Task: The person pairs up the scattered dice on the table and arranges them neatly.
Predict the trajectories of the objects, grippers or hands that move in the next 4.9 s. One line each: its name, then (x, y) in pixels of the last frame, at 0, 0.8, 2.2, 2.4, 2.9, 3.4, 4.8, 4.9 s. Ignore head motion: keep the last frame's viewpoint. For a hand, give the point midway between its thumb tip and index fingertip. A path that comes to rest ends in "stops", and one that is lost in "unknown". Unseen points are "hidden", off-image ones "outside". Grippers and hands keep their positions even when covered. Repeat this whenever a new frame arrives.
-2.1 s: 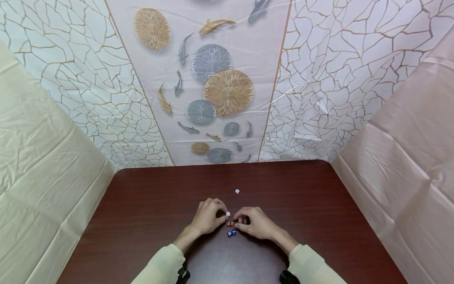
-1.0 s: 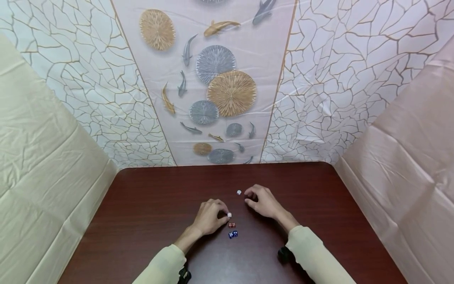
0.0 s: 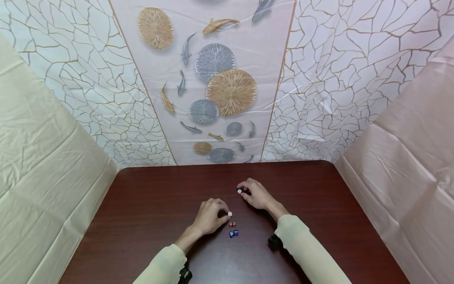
small white die: (240, 191) (240, 193) (243, 201) (241, 204) (238, 209) (235, 212) stops
right hand: (243, 190) (244, 192) (246, 202) (245, 205) (242, 210) (240, 212) stops

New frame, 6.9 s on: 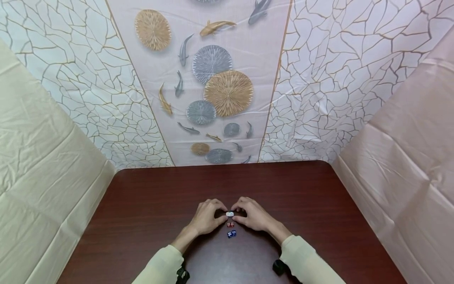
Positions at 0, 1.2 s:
left hand: (232, 213) (227, 228)
right hand: (236, 213) (242, 223)

